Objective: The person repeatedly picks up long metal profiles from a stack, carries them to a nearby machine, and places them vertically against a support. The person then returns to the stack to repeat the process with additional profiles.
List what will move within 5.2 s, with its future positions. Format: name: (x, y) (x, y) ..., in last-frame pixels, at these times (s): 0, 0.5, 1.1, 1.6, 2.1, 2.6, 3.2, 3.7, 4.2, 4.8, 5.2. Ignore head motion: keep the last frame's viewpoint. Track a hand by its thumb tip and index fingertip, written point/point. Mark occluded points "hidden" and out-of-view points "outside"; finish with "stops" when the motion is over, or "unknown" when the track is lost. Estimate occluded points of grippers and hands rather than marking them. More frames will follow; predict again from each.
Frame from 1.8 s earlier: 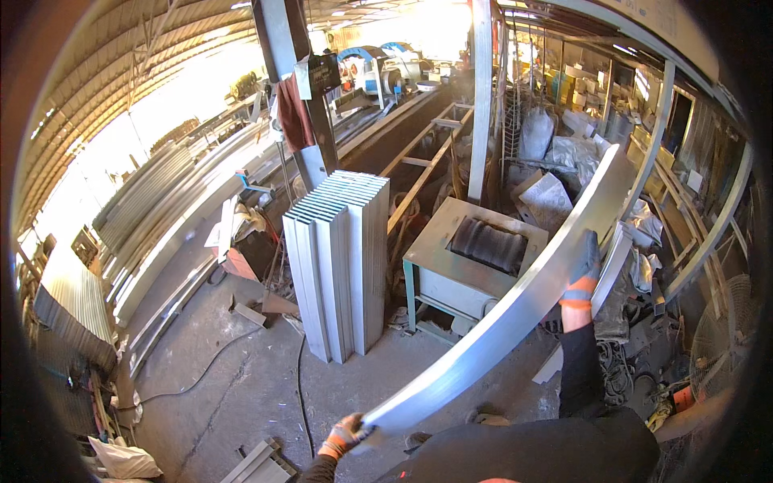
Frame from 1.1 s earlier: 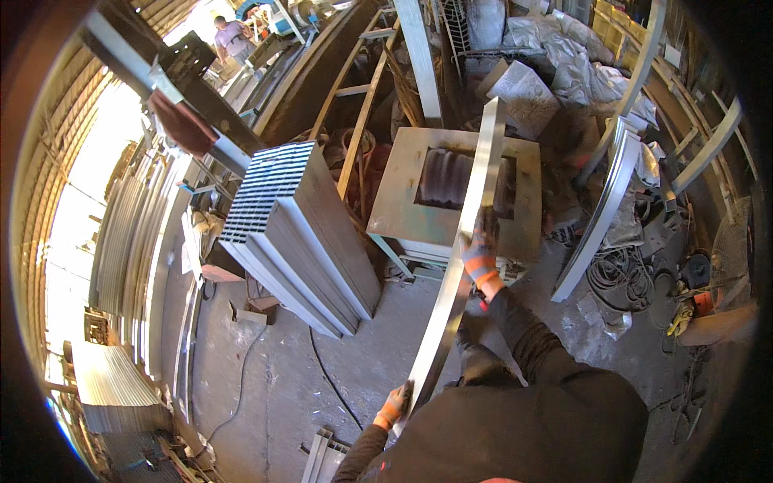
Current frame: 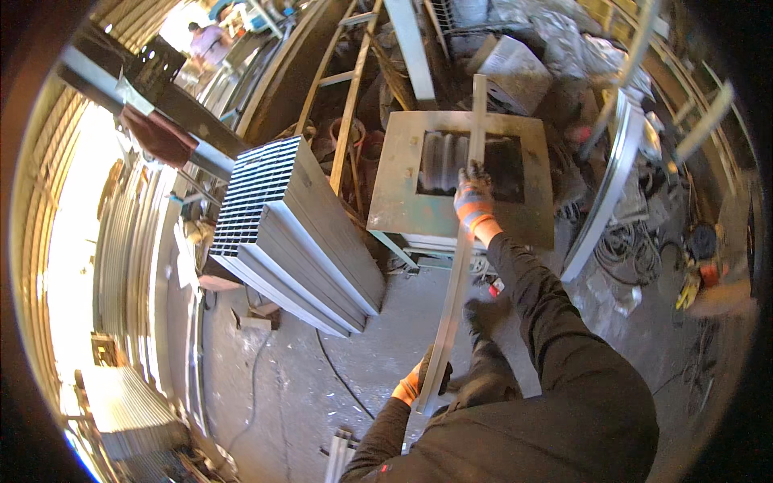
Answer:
pair of long aluminum profiles: (463, 260) (429, 349) (451, 233) (476, 220) (451, 318) (437, 337) (462, 180) (450, 254) (435, 361) (457, 254) (468, 212)
left hand: (433, 351)/(446, 370) (385, 437)/(400, 446) (436, 310)/(420, 318) (460, 282)/(447, 296) (426, 416)/(415, 409) (409, 463)/(400, 449) (452, 272)/(433, 268) (436, 367)/(415, 362) (412, 464)/(394, 460) (439, 340)/(422, 347) (449, 278)/(440, 288)
right hand: (461, 188)/(462, 167) (429, 306)/(432, 284) (447, 156)/(453, 147) (476, 164)/(463, 139) (441, 262)/(448, 234) (421, 328)/(430, 297) (457, 129)/(466, 112) (449, 201)/(460, 176) (429, 334)/(443, 308) (452, 200)/(451, 178) (460, 156)/(459, 141)

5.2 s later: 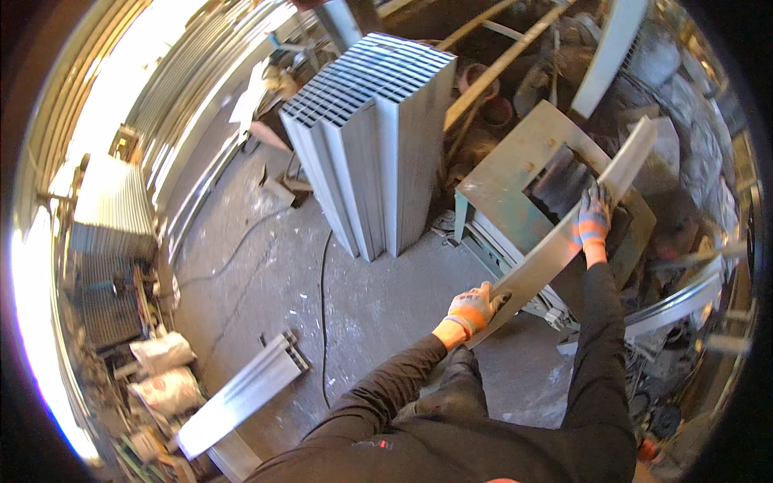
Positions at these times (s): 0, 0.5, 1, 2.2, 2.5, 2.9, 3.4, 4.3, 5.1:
pair of long aluminum profiles: (558, 249) (472, 328) (378, 362) (474, 304) (534, 262) (551, 252) (463, 330) (506, 264) (454, 325)
left hand: (503, 295)/(485, 294) (380, 388)/(371, 384) (290, 410)/(277, 402) (353, 382)/(344, 378) (427, 335)/(415, 332) (450, 326)/(451, 320) (353, 392)/(363, 385) (424, 351)/(422, 332) (369, 396)/(367, 379)
right hand: (583, 192)/(591, 178) (494, 291)/(508, 270) (364, 381)/(342, 352) (521, 253)/(554, 250) (580, 207)/(591, 197) (590, 188)/(604, 181) (507, 278)/(529, 264) (561, 181)/(580, 169) (530, 239)/(550, 226)

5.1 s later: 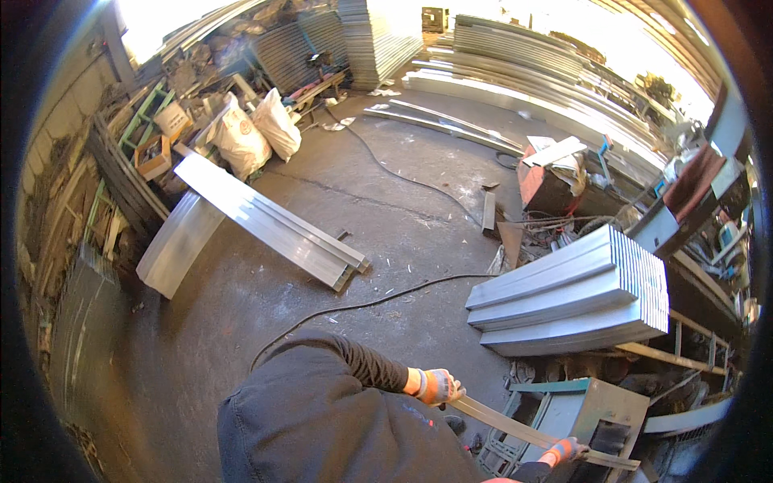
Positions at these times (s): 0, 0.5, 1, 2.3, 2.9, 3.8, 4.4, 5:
pair of long aluminum profiles: (519, 430) (468, 411) (547, 438) (466, 411) (552, 440) (493, 433) (422, 394) (422, 390)
left hand: (443, 401)/(459, 393) (381, 377)/(393, 362) (517, 431)/(509, 416) (405, 381)/(403, 363) (500, 432)/(511, 422) (423, 410)/(438, 401) (328, 363)/(344, 347) (359, 346)/(360, 346)
right hand: (578, 442)/(589, 448) (547, 425)/(557, 433) (604, 449)/(609, 448) (537, 420)/(552, 435) (607, 435)/(611, 444) (561, 439)/(567, 453) (491, 414)/(503, 409) (494, 429)/(497, 418)

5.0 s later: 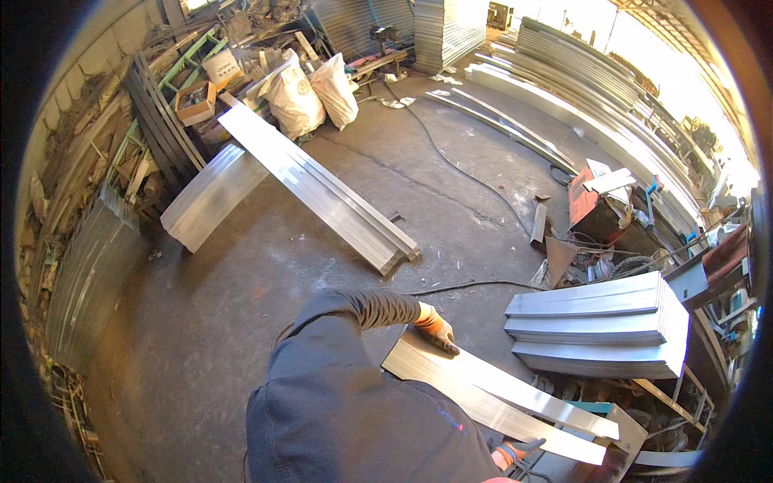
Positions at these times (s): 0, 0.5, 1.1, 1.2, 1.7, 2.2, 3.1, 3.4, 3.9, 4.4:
pair of long aluminum profiles: (495, 398) (501, 410) (529, 428) (547, 442) (570, 472) (584, 482) (532, 442) (550, 452) (587, 478) (590, 478)
left hand: (456, 355)/(446, 351) (450, 381)/(442, 391) (454, 408)/(453, 383) (461, 408)/(459, 387) (534, 442)/(525, 435) (571, 468)/(561, 460) (464, 389)/(462, 375) (480, 410)/(485, 396) (549, 463)/(549, 445) (559, 459)/(559, 447)
right hand: (543, 438)/(543, 428) (553, 426)/(559, 419) (548, 448)/(551, 446) (550, 451)/(550, 453) (590, 472)/(598, 481) (615, 479)/outside (552, 436)/(562, 453) (562, 448)/(577, 466) (603, 475)/(610, 480) (608, 472)/(611, 475)

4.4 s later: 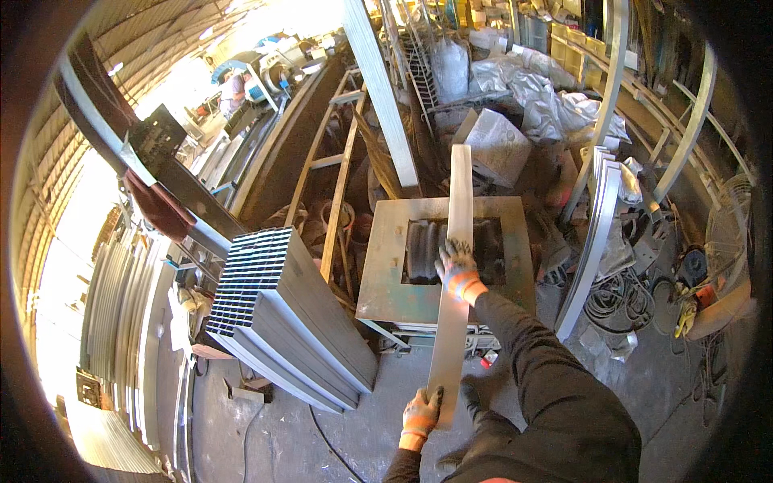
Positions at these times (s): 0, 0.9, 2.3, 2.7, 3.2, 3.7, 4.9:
pair of long aluminum profiles: (455, 302) (404, 442) (446, 350) (453, 291) (448, 322) (430, 421) (455, 299)
left hand: (443, 395)/(429, 394) outside (412, 475)/(405, 460) (428, 397)/(425, 397) (418, 429)/(420, 419) outside (444, 363)/(436, 371)
right hand: (439, 269)/(442, 252) (388, 472)/(369, 450) (439, 317)/(453, 295) (434, 243)/(447, 224) (434, 272)/(447, 249) (415, 384)/(431, 358) (452, 247)/(445, 233)

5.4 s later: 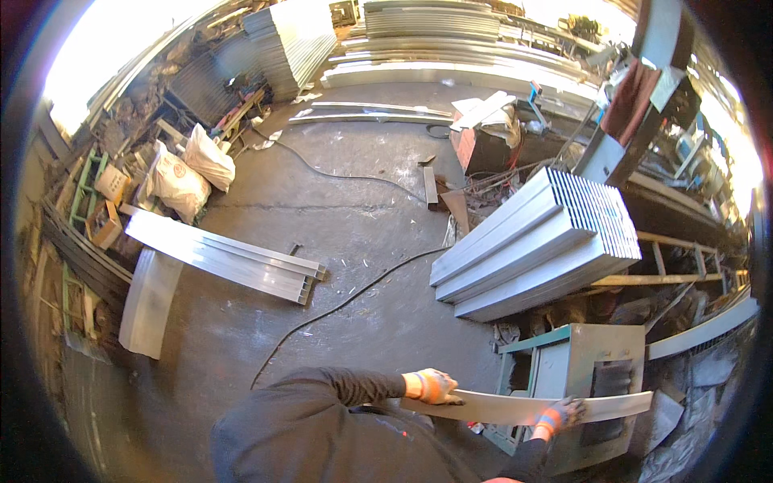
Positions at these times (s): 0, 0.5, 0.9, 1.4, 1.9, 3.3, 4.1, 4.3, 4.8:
pair of long aluminum profiles: (519, 411) (440, 385) (460, 384) (556, 339) (503, 381) (498, 373) (501, 354) (533, 308) (508, 261)
single aluminum profile: hidden hidden hidden hidden (545, 226) (464, 245) (531, 251) (523, 254) (523, 254)
left hand: (460, 402)/(445, 391) (359, 357)/(351, 344) (353, 342)/(351, 332) (557, 346)/(572, 316) (550, 265)/(559, 252) (485, 239)/(491, 225) (565, 246)/(574, 226) (519, 290)/(548, 261) (518, 265)/(531, 229)
right hand: (571, 399)/(582, 401) (501, 389)/(524, 399) (538, 411)/(534, 398) (501, 356)/(518, 353) (481, 380)/(485, 378) (483, 368)/(485, 370) (483, 349)/(494, 353) (504, 319)/(516, 327) (496, 284)/(508, 285)

